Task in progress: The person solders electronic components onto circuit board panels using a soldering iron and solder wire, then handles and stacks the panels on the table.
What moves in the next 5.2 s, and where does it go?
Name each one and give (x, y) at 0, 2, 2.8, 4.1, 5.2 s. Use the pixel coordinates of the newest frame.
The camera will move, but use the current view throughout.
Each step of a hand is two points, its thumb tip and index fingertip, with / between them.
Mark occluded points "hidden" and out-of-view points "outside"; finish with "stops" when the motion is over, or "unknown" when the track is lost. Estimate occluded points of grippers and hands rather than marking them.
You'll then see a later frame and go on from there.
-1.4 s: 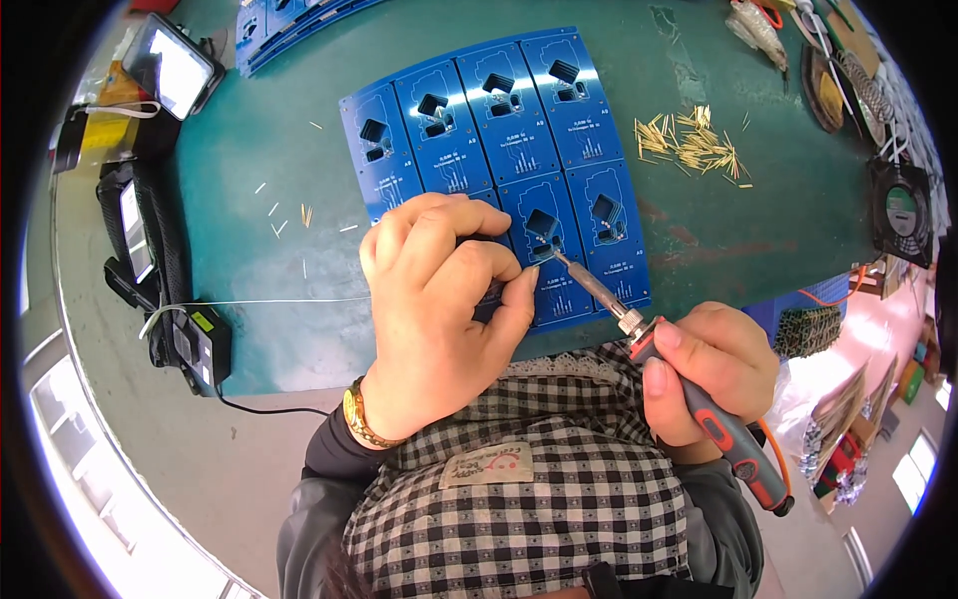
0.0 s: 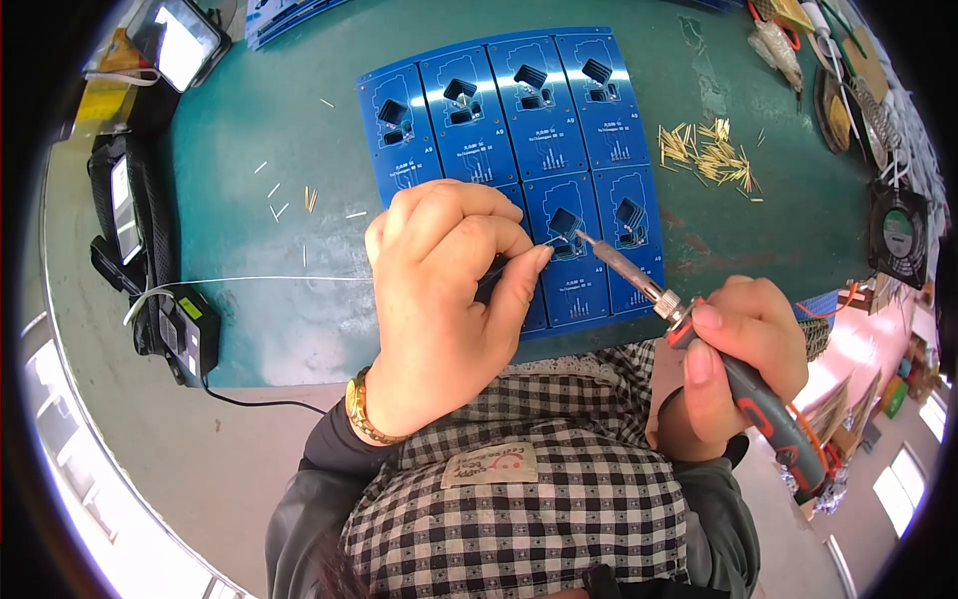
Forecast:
grey and red soldering iron: (718, 359) (691, 362) (711, 350) (758, 271) (793, 330)
thin silver solder wire: (329, 279) (333, 276) (334, 280) (380, 272) (343, 294)
left hand: (523, 254)/(515, 254) (528, 262)/(522, 256) (535, 265)/(527, 255) (674, 319)/(658, 297) (523, 297)/(524, 294)
right hand: (685, 341)/(698, 307) (653, 352)/(667, 317) (674, 340)/(690, 303) (654, 340)/(724, 270) (784, 313)/(794, 273)

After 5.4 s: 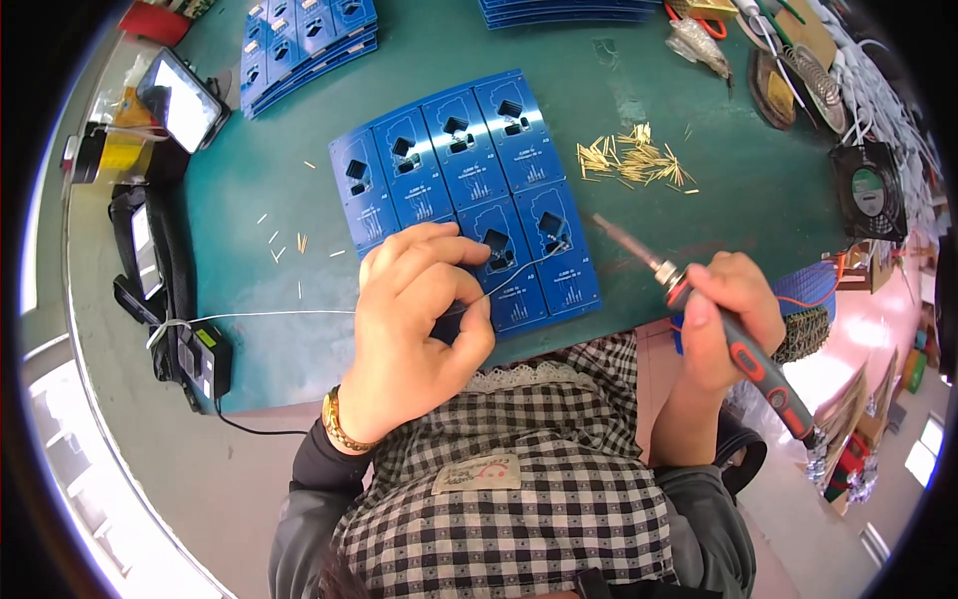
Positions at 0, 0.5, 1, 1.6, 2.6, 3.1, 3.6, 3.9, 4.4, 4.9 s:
grey and red soldering iron: (721, 317) (675, 326) (692, 318) (671, 330) (694, 338) (675, 345) (715, 338) (688, 337) (674, 351) (675, 352)
right hand: (693, 294)/(700, 271) (647, 303)/(644, 279) (665, 305)/(665, 273) (644, 307)/(636, 276) (669, 333)/(676, 295) (651, 333)/(652, 299) (692, 334)/(706, 297) (667, 336)/(675, 296) (647, 343)/(653, 306) (649, 336)/(656, 304)

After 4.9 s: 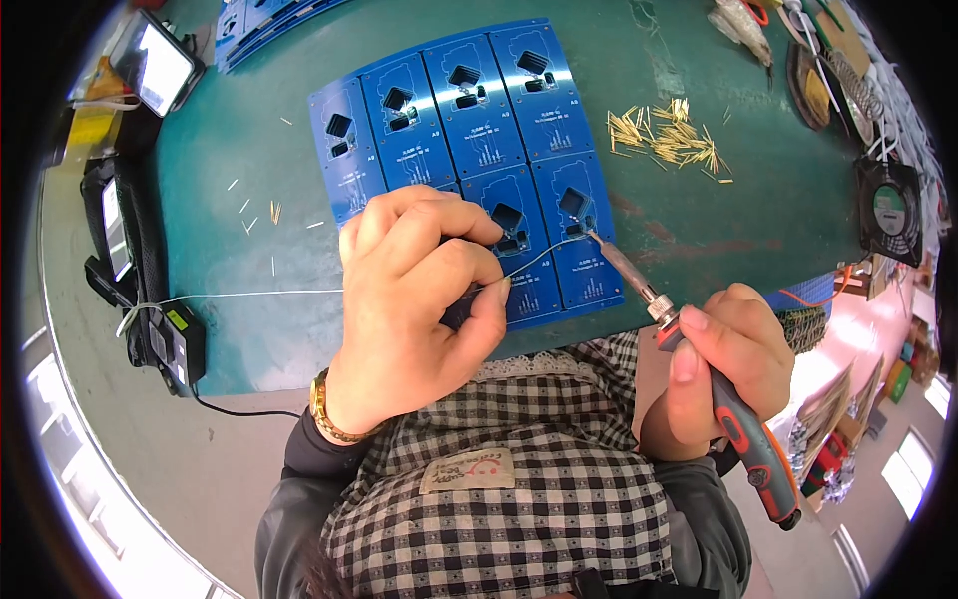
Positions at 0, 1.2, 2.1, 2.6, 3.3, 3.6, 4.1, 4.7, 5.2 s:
grey and red soldering iron: (707, 367) (921, 236) (899, 173) (888, 158) (897, 156) stops
thin silver solder wire: (320, 292) (83, 292) (248, 85) (258, 77) (261, 79) (251, 76) (236, 70) (269, 76) (213, 129)
blue circuit board panel: (460, 177) (460, 177) (460, 177) (460, 177) (460, 177) (460, 177) (460, 177) (463, 253) (421, 158)
left hand: (475, 285)/(483, 280) (101, 206)/(121, 203) (435, 99)/(425, 65) (441, 99)/(431, 64) (416, 123)/(426, 90) (431, 136)/(423, 107) (435, 111)/(399, 127) (456, 85)/(441, 104) (409, 9)/(398, 46)
right hand: (675, 343)/(689, 310) (904, 189)/(897, 201) (873, 127)/(869, 134) (862, 124)/(864, 126) (429, 93)/(418, 50) (403, 176)/outside (368, 186)/outside (571, 156)/(528, 72) (607, 189)/(617, 45)

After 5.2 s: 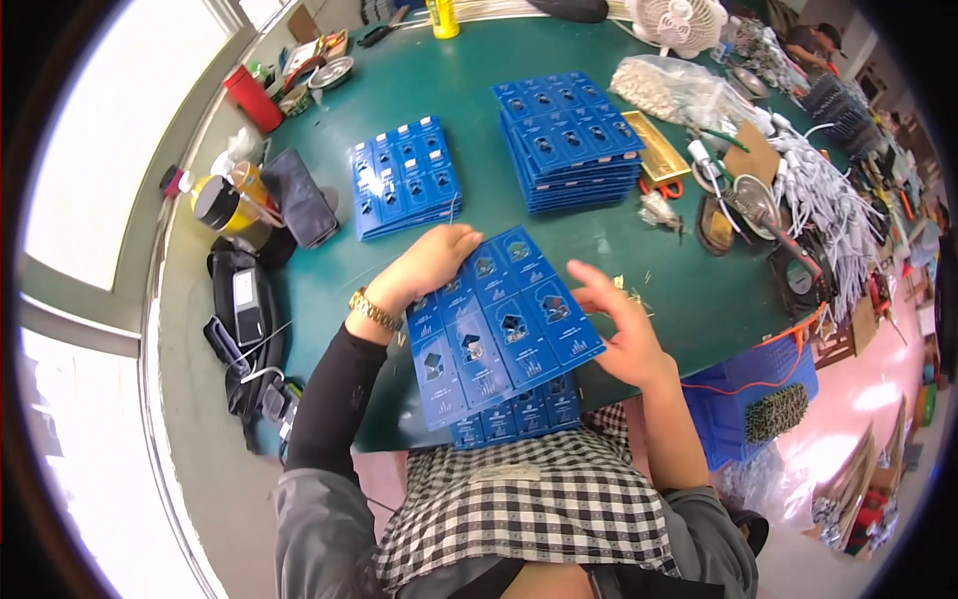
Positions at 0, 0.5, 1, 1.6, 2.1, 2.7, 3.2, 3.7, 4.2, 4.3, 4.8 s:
thin silver solder wire: (359, 279) (325, 299) (286, 324) (342, 289) (293, 321) (310, 309) (367, 271) stops
blue circuit board panel: (491, 322) (484, 322) (490, 323) (497, 328) (490, 312) (498, 306) (508, 347) (517, 354) (519, 355) (523, 354) (586, 296)
small brass pin: hidden hidden hidden hidden hidden (618, 359) (550, 359) (542, 368) (524, 361) (526, 359) (592, 315)
left hand: (478, 237)/(470, 256) (468, 214)/(455, 226) (472, 215)/(461, 224) (487, 222)/(476, 228) (473, 205)/(466, 213) (485, 205)/(478, 214) (502, 249)/(491, 255) (499, 251)/(488, 258) (502, 247)/(487, 256) (504, 246)/(490, 256) (562, 187)/(558, 190)
right hand: (572, 333)/(570, 270) (561, 361)/(579, 282) (570, 356)/(591, 286) (605, 388)/(599, 378) (594, 396)/(587, 392) (618, 366)/(616, 357) (565, 364)/(557, 354) (554, 376)/(565, 368) (545, 370)/(537, 319) (546, 368)/(542, 317) (612, 319)/(665, 251)

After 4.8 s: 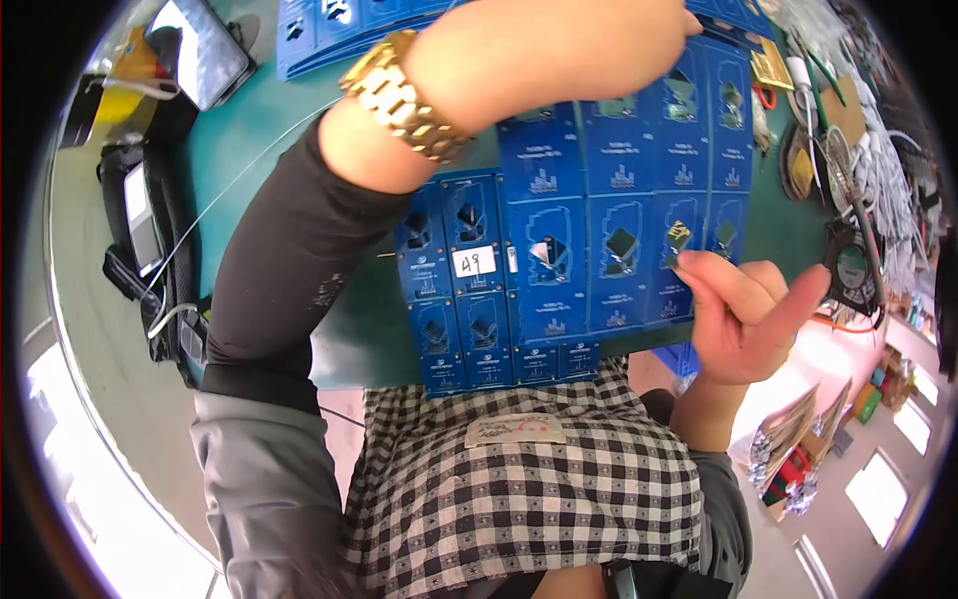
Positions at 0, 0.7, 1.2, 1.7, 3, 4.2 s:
grey and red soldering iron: (864, 225) (864, 225) (864, 225) (864, 225) (865, 236) (808, 361)
thin silver solder wire: (277, 141) (370, 95) (370, 95) (370, 95) (263, 143) (334, 140)
blue circuit board panel: (636, 192) (718, 223) (715, 226) (711, 229) (713, 219) (713, 219)
small brass pin: (674, 259) (736, 273) hidden hidden hidden hidden
left hand: (675, 36)/(656, 36) (759, 139)/(738, 130) (750, 144)/(733, 132) (743, 146)/(730, 136) (294, 160)/(286, 131) (430, 40)/(436, 23)
right hand: (690, 265)/(828, 241) (733, 279)/(755, 260) (739, 295)/(740, 273) (739, 300)/(742, 277) (860, 215)/(859, 198) (795, 360)/(805, 343)

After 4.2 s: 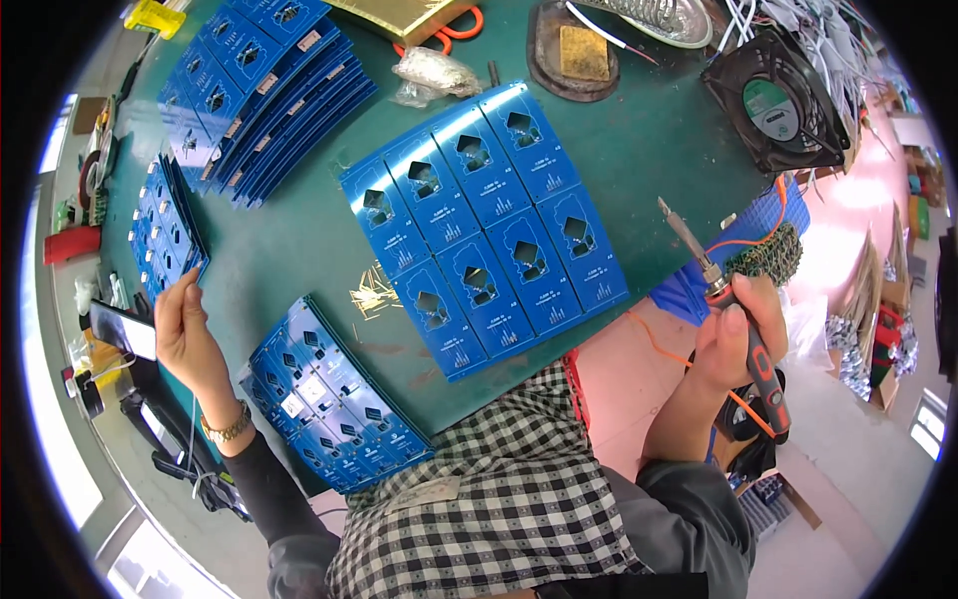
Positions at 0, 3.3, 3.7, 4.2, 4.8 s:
grey and red soldering iron: (737, 314) (718, 410) (671, 368) (647, 359) (842, 243)
thin silver solder wire: (195, 374) (212, 274) (263, 200) (268, 197) (193, 245)
left hand: (193, 285)/(190, 270) (469, 265)/(477, 253) (508, 280)/(511, 273) (506, 280)/(512, 269) (72, 287)/(79, 272)
right hand: (728, 313)/(738, 276) (685, 373)/(704, 349) (632, 353)/(644, 325) (622, 347)/(632, 320) (829, 230)/(838, 204)

